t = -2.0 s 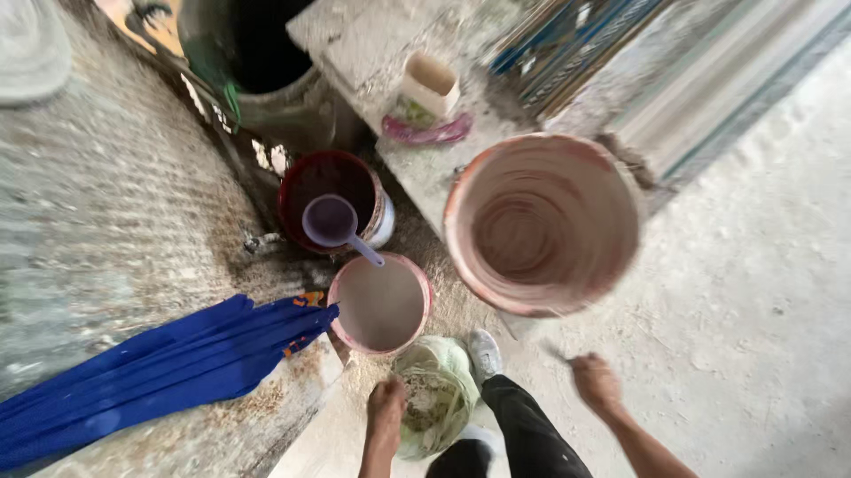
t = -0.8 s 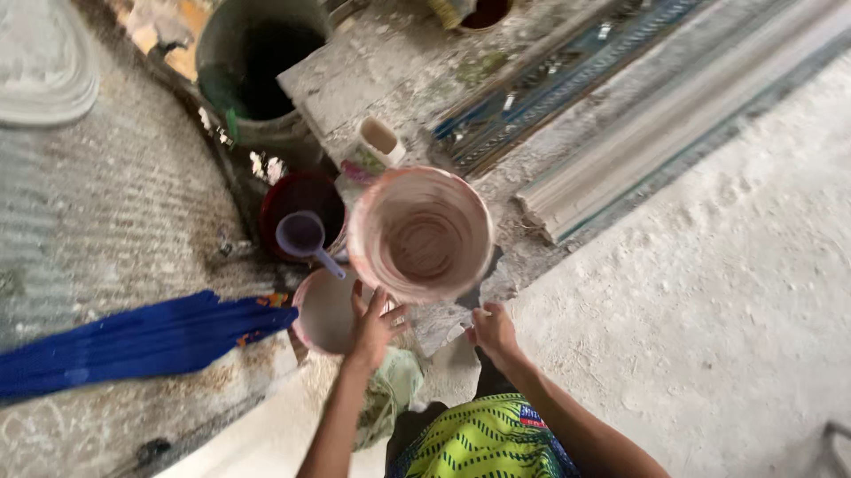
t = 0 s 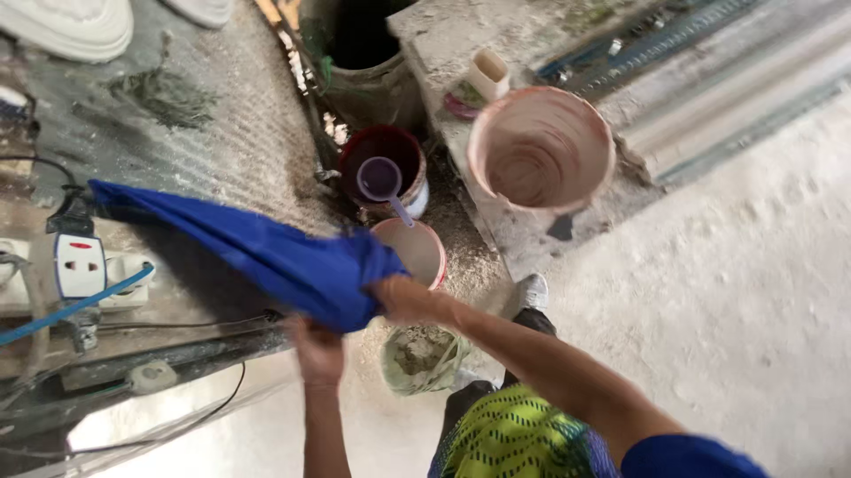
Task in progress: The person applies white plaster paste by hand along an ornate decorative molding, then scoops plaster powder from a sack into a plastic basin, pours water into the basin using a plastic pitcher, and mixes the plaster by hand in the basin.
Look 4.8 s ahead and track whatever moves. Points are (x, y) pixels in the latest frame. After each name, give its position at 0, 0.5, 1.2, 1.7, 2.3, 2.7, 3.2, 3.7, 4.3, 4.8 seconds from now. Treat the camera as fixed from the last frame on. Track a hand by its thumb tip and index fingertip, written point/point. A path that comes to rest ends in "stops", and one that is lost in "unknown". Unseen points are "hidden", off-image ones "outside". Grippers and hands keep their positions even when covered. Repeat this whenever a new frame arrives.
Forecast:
plaster-stained pink plastic basin: (541, 151) (541, 151) (541, 151) (541, 151) (541, 151) (541, 151) (541, 151) (541, 151) (418, 261) (392, 314)
blue printed jersey: (273, 259) (293, 262) (294, 246) (308, 246) (277, 250) (302, 252) (267, 263) (241, 224) stops
left hand: (310, 313)/(328, 298) (346, 284)/(362, 265) (336, 238)/(354, 212) (357, 236)/(368, 212) (341, 222)/(347, 204) (361, 237)/(358, 235) (356, 292)/(326, 293) (495, 211)/(473, 224) (408, 312)/(417, 306) (390, 364)/(390, 360)
right hand: (375, 318)/(365, 300) (306, 250)/(309, 265) (330, 222)/(337, 224) (354, 200)/(358, 175) (335, 225)/(352, 227) (352, 258)/(348, 237) (485, 319)/(473, 301) (620, 323)/(627, 320) (544, 267)/(544, 262) (395, 217)/(405, 218)

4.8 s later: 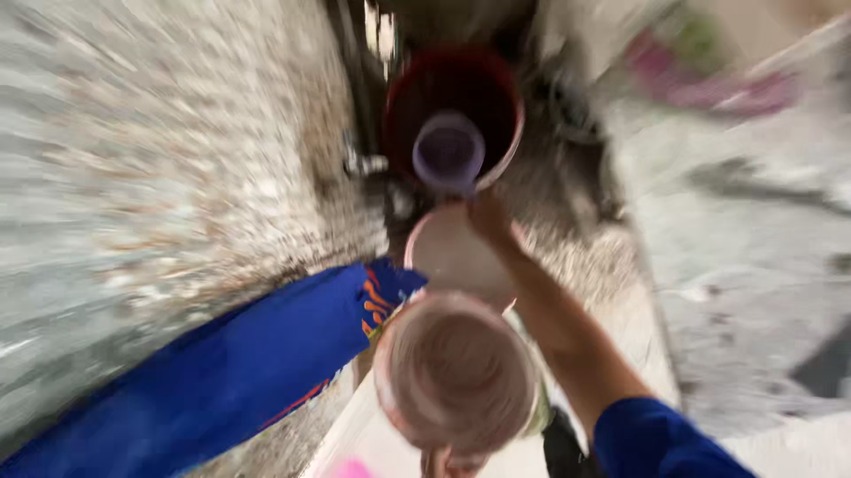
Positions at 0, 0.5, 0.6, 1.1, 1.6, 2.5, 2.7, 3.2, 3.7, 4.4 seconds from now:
plaster-stained pink plastic basin: (456, 376) (470, 288) (469, 281) (465, 266) (447, 255) (457, 327) stops
purple plastic pitcher: (448, 151) (446, 98) (440, 108) (426, 125) (450, 169) (459, 309) (456, 241) (464, 105) (457, 161) (482, 253)
left hand: (445, 421)/(443, 401) (467, 353)/(462, 336) (466, 344)/(460, 328) (462, 322)/(455, 311) (451, 288)/(437, 272) (472, 357)/(454, 335) (471, 360)/(453, 342) (477, 377)/(465, 360) (474, 359)/(457, 342) (474, 355)/(451, 335)
right hand: (465, 196)/(479, 194) (480, 151)/(486, 135) (477, 156)/(483, 138) (459, 140)/(478, 160) (490, 186)/(511, 181) (520, 303)/(518, 296) (505, 269)/(514, 265) (490, 152)/(494, 130) (500, 182)/(515, 190) (534, 288)/(540, 274)

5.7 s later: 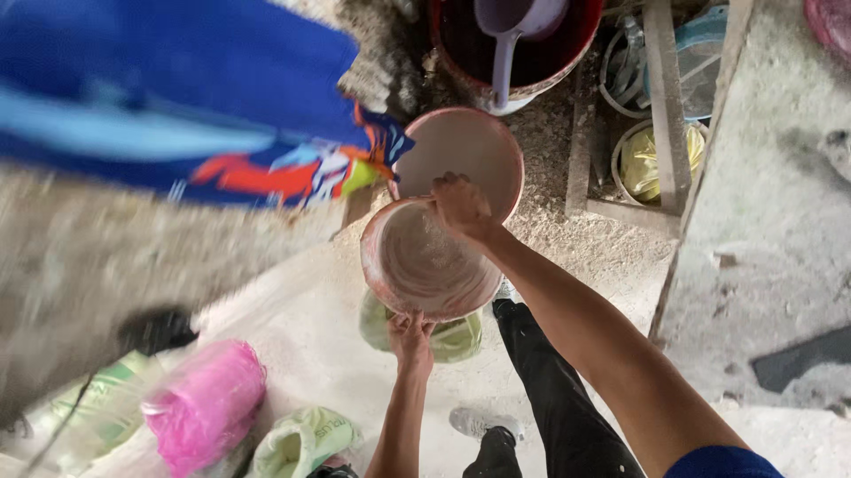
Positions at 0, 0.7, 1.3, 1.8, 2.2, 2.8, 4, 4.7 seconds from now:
plaster-stained pink plastic basin: (432, 259) (381, 388) (267, 391) (254, 373) (245, 366) stops
pale green sack of plaster powder: (303, 442) (303, 442) (303, 442) (303, 442) (292, 440) (277, 449) outside outside
left hand: (420, 298)/(417, 296) (370, 446)/(369, 439) (275, 417)/(287, 418) (269, 389)/(280, 388) (279, 455)/(304, 457) (296, 456)/(309, 445) outside outside
right hand: (428, 205)/(441, 194) (361, 338)/(372, 320) (239, 373)/(256, 353) (230, 369)/(222, 355) (248, 457)/(246, 458) (247, 446)/(249, 436) outside (167, 453)/(188, 447)

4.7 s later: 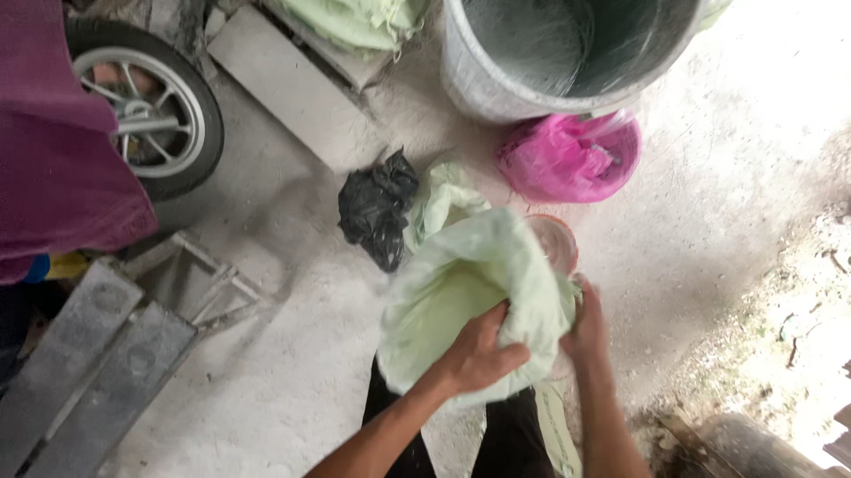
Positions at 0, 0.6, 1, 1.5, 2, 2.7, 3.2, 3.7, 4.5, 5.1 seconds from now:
pale green sack with plastic liner: (476, 305) (520, 326) (489, 302) (502, 312) (513, 302) (518, 331) (506, 310) (487, 289) (490, 296) (498, 288)
left hand: (519, 344)/(522, 302) (581, 387)/(584, 367) (518, 346)/(523, 323) (505, 387)/(533, 320) (509, 356)/(549, 350) (538, 420)/(563, 418) (480, 360)/(515, 367) (451, 339)/(482, 326) (464, 385)/(486, 336) (469, 398)/(490, 344)
right hand: (583, 290)/(564, 289) (566, 324)/(556, 329) (518, 344)/(506, 335) (533, 355)/(518, 347) (516, 356)/(499, 351) (522, 334)/(504, 335) (568, 295)/(555, 304) (539, 271)/(536, 277) (558, 266)/(560, 266) (560, 249)/(556, 246)

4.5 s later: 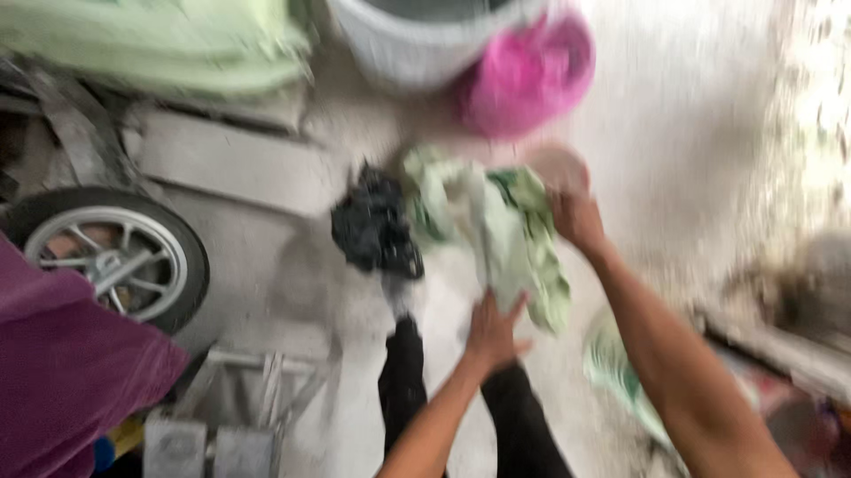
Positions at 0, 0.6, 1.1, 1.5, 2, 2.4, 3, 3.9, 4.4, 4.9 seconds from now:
pale green sack with plastic liner: (512, 243) (516, 229) (511, 219) (511, 246) (507, 231) (507, 213) (513, 237) (465, 267) (468, 247) (449, 274)
left hand: (536, 340)/(530, 282) (547, 349)/(538, 288) (549, 318)/(535, 291) (526, 295)/(513, 278) (435, 331)/(419, 315) (389, 335)/(376, 325) (499, 257)/(471, 233) (396, 296)/(421, 273) (406, 292)/(423, 257) (432, 308)/(431, 311)
right hand: (561, 177)/(562, 176) (552, 158)/(547, 158) (546, 198)/(536, 189) (500, 255)/(506, 223) (531, 214)/(528, 208) (543, 218)/(538, 213) (520, 255)/(521, 251) (501, 233)/(503, 246) (529, 209)/(528, 222) (449, 263)/(446, 256)

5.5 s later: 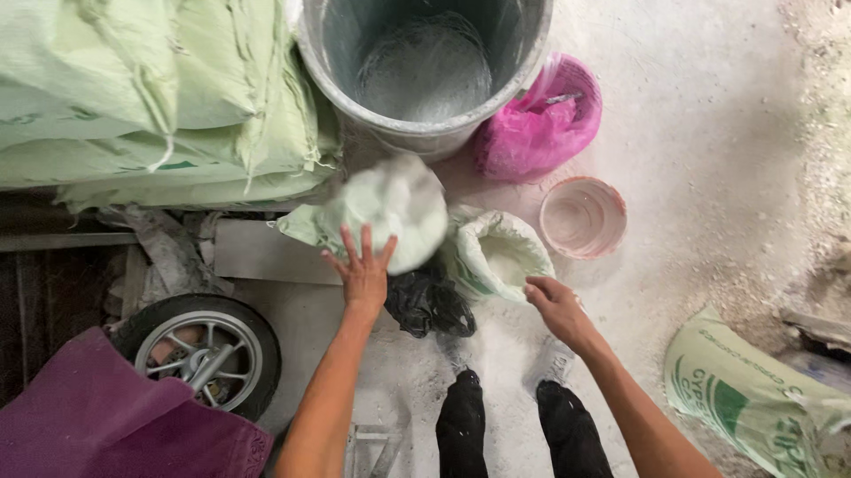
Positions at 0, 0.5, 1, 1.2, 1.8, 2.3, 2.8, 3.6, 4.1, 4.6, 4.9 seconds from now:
pale green sack of plaster powder: (499, 255) (499, 255) (499, 255) (542, 235) (505, 281) (498, 303) (500, 303) (492, 289) (500, 276) (524, 299) (540, 314)
left hand: (377, 271)/(396, 239) (468, 323)/(430, 290) (461, 236)/(430, 248) (455, 229)/(443, 237) (447, 233)/(417, 224) (418, 248)/(404, 248) (470, 266)/(445, 276) (429, 242)/(436, 240) (449, 224)/(428, 214) (495, 261)/(480, 265) (507, 261)/(497, 260)
right hand: (530, 291)/(531, 282) (587, 328)/(581, 331) (512, 196)/(501, 202) (491, 183)/(474, 206) (470, 159)/(474, 164) (465, 226)/(465, 225) (501, 220)/(498, 216) (448, 207)/(444, 195) (481, 227)/(480, 215) (447, 222)/(447, 226) (454, 242)/(453, 253)

